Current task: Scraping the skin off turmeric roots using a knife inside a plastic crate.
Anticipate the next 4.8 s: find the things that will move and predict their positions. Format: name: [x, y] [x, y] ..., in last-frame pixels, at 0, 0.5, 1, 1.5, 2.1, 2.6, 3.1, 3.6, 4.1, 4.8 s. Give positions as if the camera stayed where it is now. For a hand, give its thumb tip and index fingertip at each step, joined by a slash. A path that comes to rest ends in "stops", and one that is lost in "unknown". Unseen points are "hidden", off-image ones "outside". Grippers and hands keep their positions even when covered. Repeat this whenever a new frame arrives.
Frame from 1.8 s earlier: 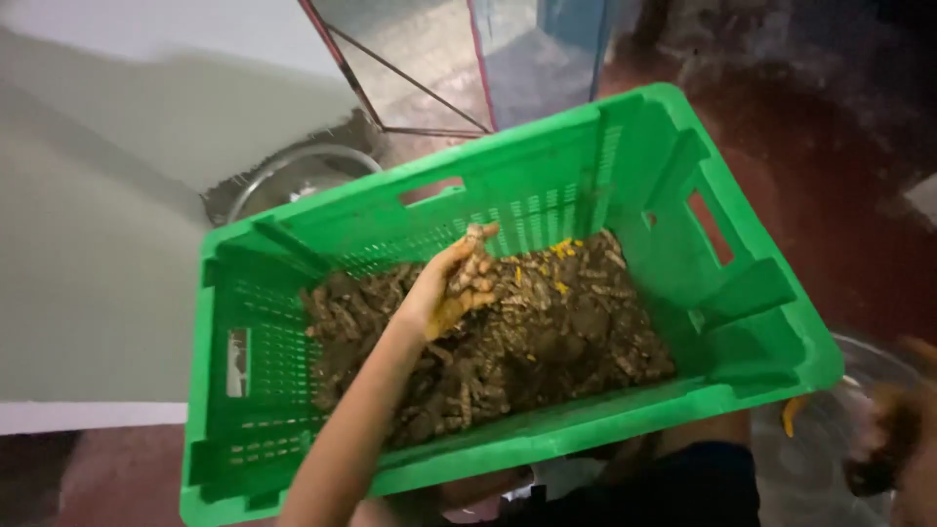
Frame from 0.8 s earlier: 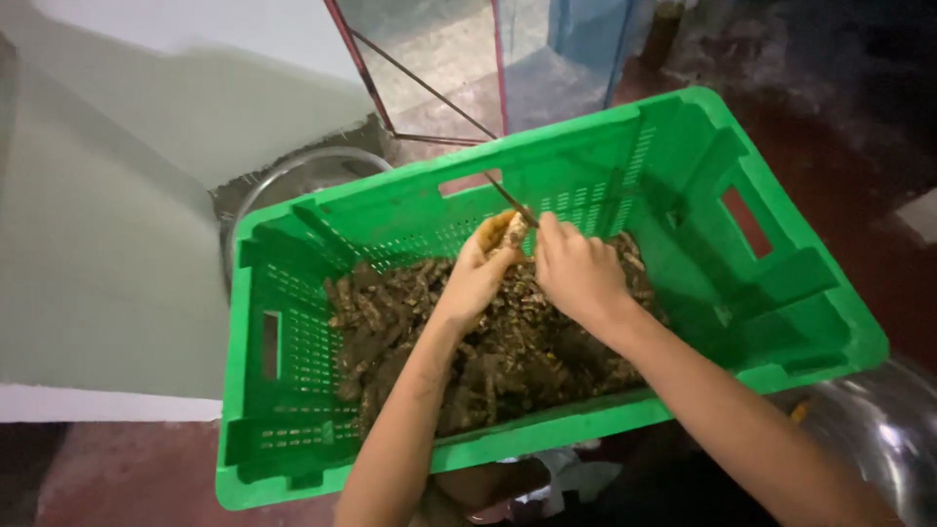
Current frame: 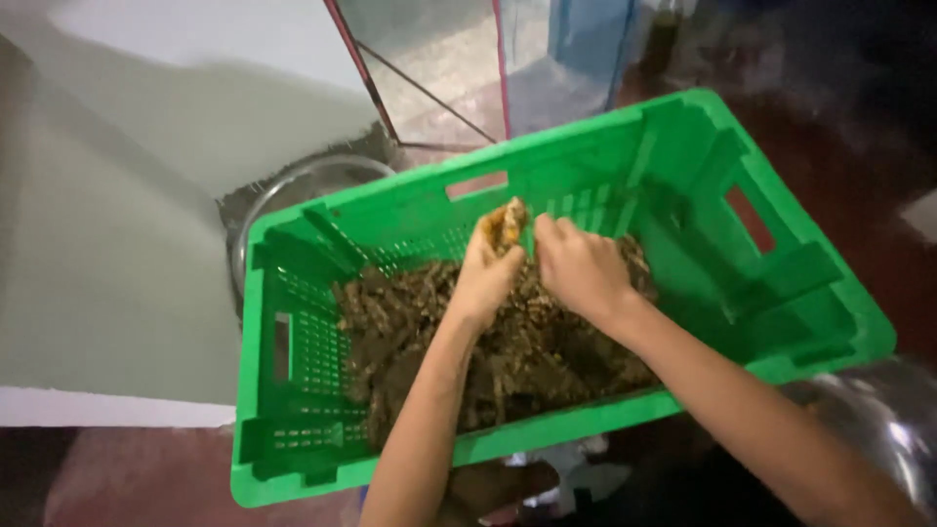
small knife: [523, 222] [525, 228] [527, 226] [528, 196] [515, 208] [516, 224] [511, 230] [495, 239] [504, 242] [483, 268]
turmeric root: [511, 227] [512, 226] [519, 230] [528, 225] [506, 222] [496, 229] [499, 229] [491, 227] [497, 230] [486, 227]
left hand: [522, 254]/[513, 208] [527, 260]/[514, 205] [531, 262]/[516, 213] [540, 251]/[528, 203] [499, 212]/[470, 191] [455, 202]/[507, 182] [439, 204]/[517, 184] [435, 205]/[506, 185] [442, 209]/[512, 188] [444, 209]/[494, 185]
right hand: [543, 245]/[546, 239] [541, 241]/[551, 241] [545, 252]/[552, 247] [552, 228]/[560, 223] [537, 231]/[545, 235] [530, 241]/[542, 242] [527, 243]/[537, 240] [515, 263]/[521, 256] [519, 268]/[524, 257] [506, 285]/[512, 278]

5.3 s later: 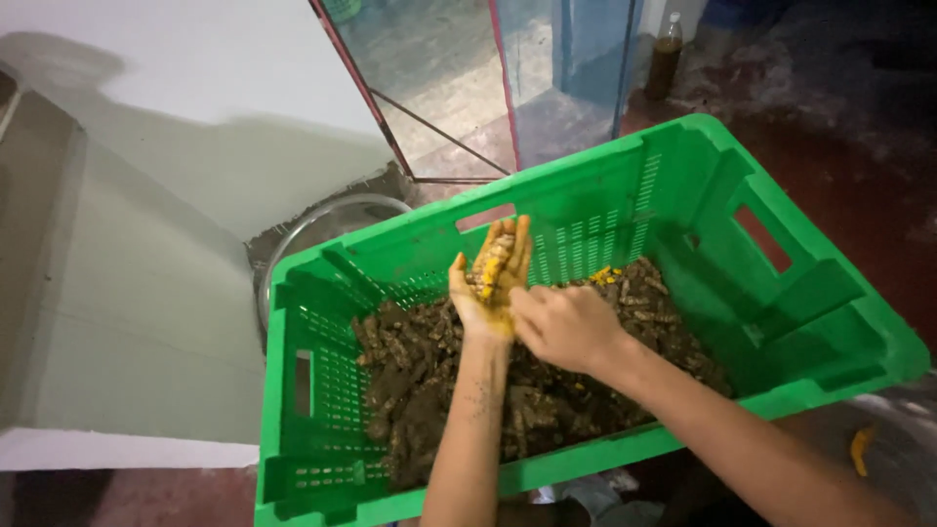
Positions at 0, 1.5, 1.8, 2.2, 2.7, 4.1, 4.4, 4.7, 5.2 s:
small knife: [495, 288] [480, 297] [500, 260] [504, 274] [499, 259] [498, 268] [493, 281] [480, 288] [487, 290]
turmeric root: [493, 263] [480, 269] [483, 270] [493, 273] [507, 266] [496, 283] [498, 278] [487, 292] [494, 287]
left hand: [461, 253]/[500, 225] [449, 258]/[478, 228] [445, 246]/[487, 223] [423, 248]/[509, 231] [457, 238]/[519, 229] [506, 248]/[510, 236] [496, 256]/[511, 239] [487, 265]/[502, 244] [494, 262]/[508, 240]
right hand: [514, 316]/[530, 311] [515, 315]/[509, 308] [526, 286]/[530, 285] [523, 308]/[525, 302] [523, 295]/[525, 302] [528, 289]/[527, 282] [525, 293]/[525, 283] [518, 308]/[506, 296] [513, 309]/[516, 298]

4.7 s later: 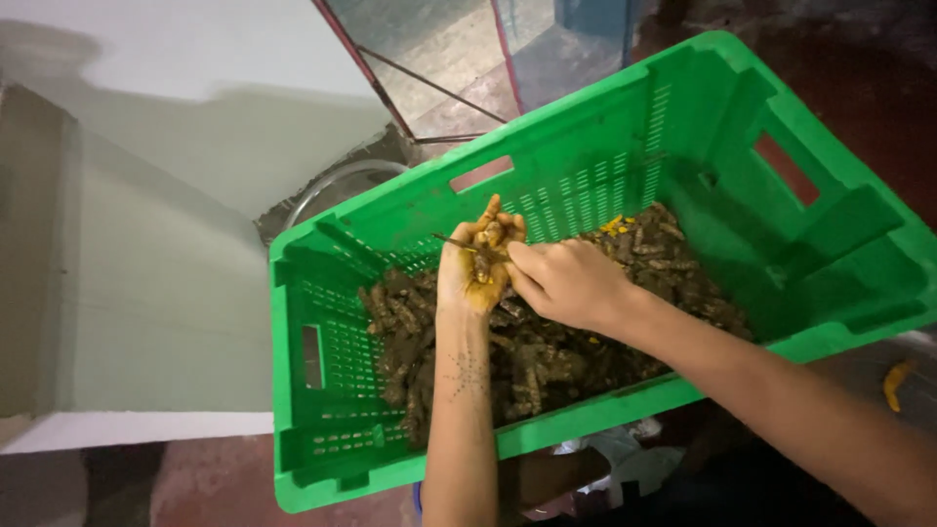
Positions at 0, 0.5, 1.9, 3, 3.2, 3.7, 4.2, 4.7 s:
small knife: [476, 247] [482, 249] [473, 260] [476, 277] [470, 281] [472, 267] [471, 259] [479, 284]
turmeric root: [486, 250] [493, 245] [474, 257] [493, 256] [492, 254] [484, 257] [473, 246] [467, 248]
left hand: [484, 223]/[499, 198] [491, 218]/[505, 194] [450, 232]/[452, 219] [509, 228]/[523, 207] [507, 215]/[523, 192] [485, 221]/[488, 200] [470, 215]/[470, 195] [458, 217]/[457, 199]
right hand: [516, 265]/[504, 254] [510, 267]/[513, 255] [508, 285]/[511, 283] [491, 295]/[510, 315] [486, 301]/[512, 321] [498, 281]/[514, 289] [499, 280]/[509, 278] [503, 298]/[501, 287]

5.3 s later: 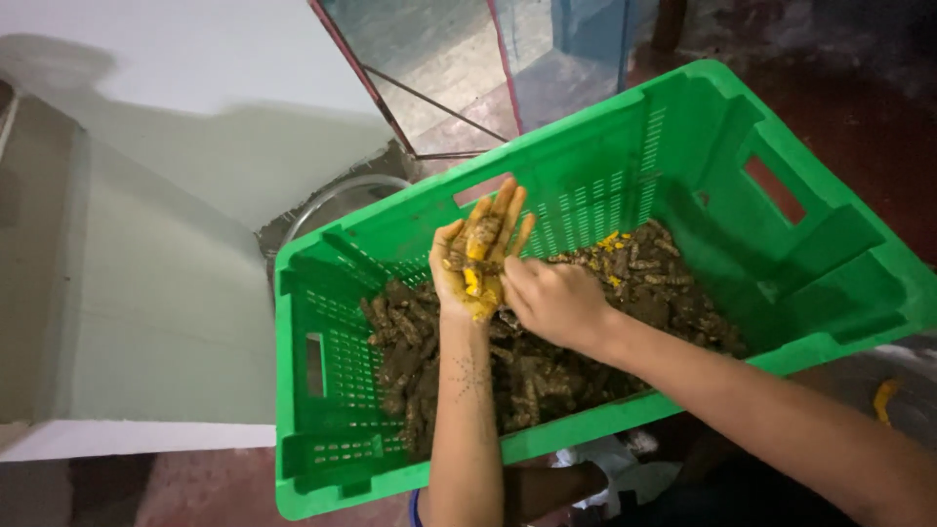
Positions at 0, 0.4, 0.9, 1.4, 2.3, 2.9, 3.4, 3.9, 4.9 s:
small knife: [482, 266] [488, 273] [479, 323] [473, 324] [533, 233] [489, 304] [516, 246] [483, 330] [479, 319]
turmeric root: [477, 256] [493, 261] [498, 271] [489, 262] [518, 265] [519, 300] [521, 307] [505, 313] [505, 306]
left hand: [458, 224]/[486, 200] [464, 226]/[517, 209] [467, 225]/[517, 227] [449, 222]/[501, 213] [512, 234]/[526, 233] [487, 275]/[509, 259] [494, 302]/[508, 291] [472, 318]/[480, 308] [475, 312]/[484, 301]
right hand: [506, 286]/[510, 272] [501, 289]/[504, 276] [501, 330]/[502, 313] [492, 329]/[501, 318] [544, 252]/[559, 218] [524, 303]/[536, 270] [541, 259]/[560, 235] [522, 329]/[539, 317] [523, 320]/[522, 313]

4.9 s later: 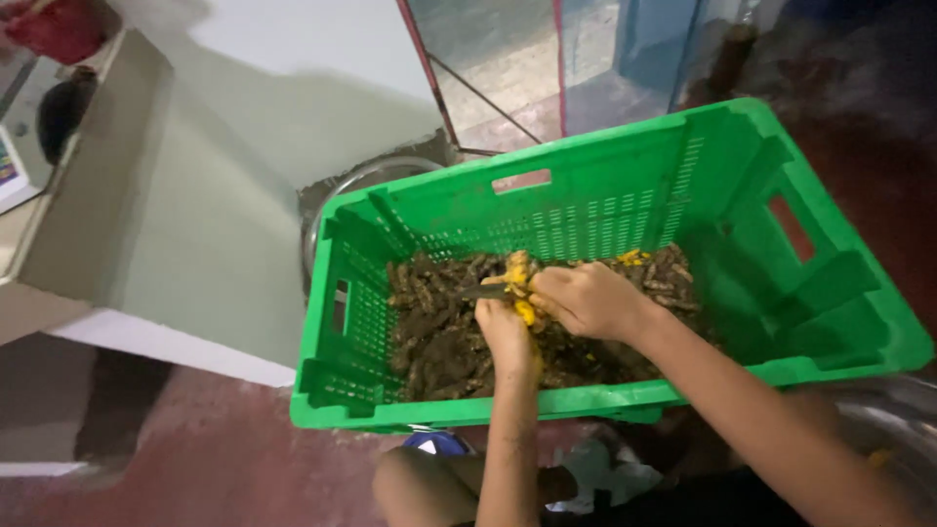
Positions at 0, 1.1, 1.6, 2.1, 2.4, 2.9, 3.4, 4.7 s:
small knife: [496, 291] [503, 283] [553, 225] [509, 271] [502, 283] [533, 235] [503, 284] [506, 270]
turmeric root: [520, 290] [529, 290] [520, 292] [522, 303] [522, 297] [523, 300] [522, 300] [517, 262]
left hand: [492, 290]/[501, 282] [501, 289]/[501, 274] [488, 287]/[508, 294] [505, 287]/[502, 277] [501, 285]/[506, 269] [509, 287]/[514, 278] [502, 294]/[491, 275] [531, 277]/[504, 255]
right hand: [535, 299]/[535, 294] [541, 292]/[536, 284] [581, 248]/[578, 240] [547, 286]/[539, 275] [542, 295]/[536, 288] [562, 255]/[562, 244] [539, 295]/[534, 282] [542, 282]/[543, 286]

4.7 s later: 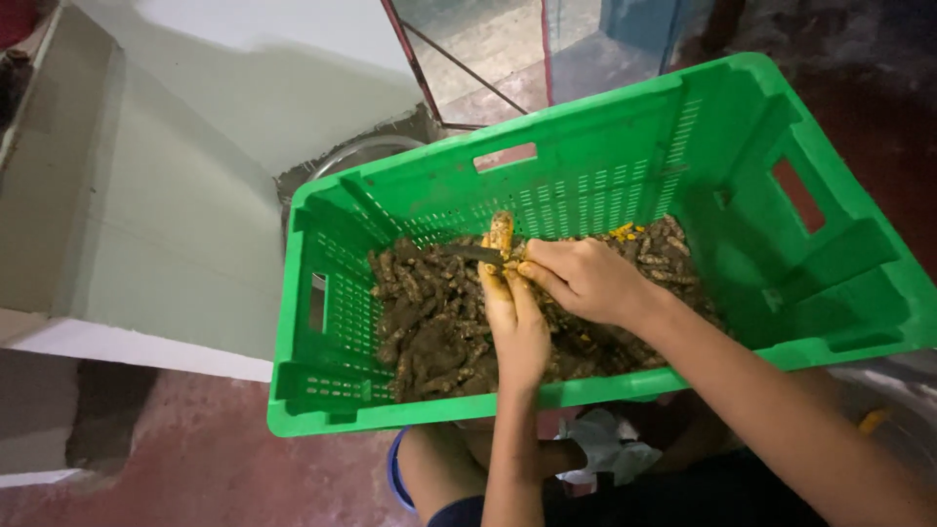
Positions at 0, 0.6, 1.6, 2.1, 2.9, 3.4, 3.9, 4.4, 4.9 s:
small knife: [489, 256] [517, 205] [487, 252] [520, 205] [480, 249] [477, 251] [487, 242] [487, 242] [499, 235]
left hand: [516, 264]/[486, 240] [501, 283]/[482, 245] [505, 276]/[489, 249] [488, 288]/[476, 254] [497, 283]/[480, 255] [500, 283]/[481, 259] [499, 282]/[480, 247] [490, 282]/[483, 251] [495, 283]/[489, 256]
right hand: [529, 268]/[530, 272] [552, 232]/[552, 222] [522, 267]/[520, 260] [550, 230]/[546, 220] [524, 267]/[520, 265] [519, 266]/[517, 259] [518, 256]/[528, 261] [519, 259]/[513, 247] [535, 255]/[532, 240]

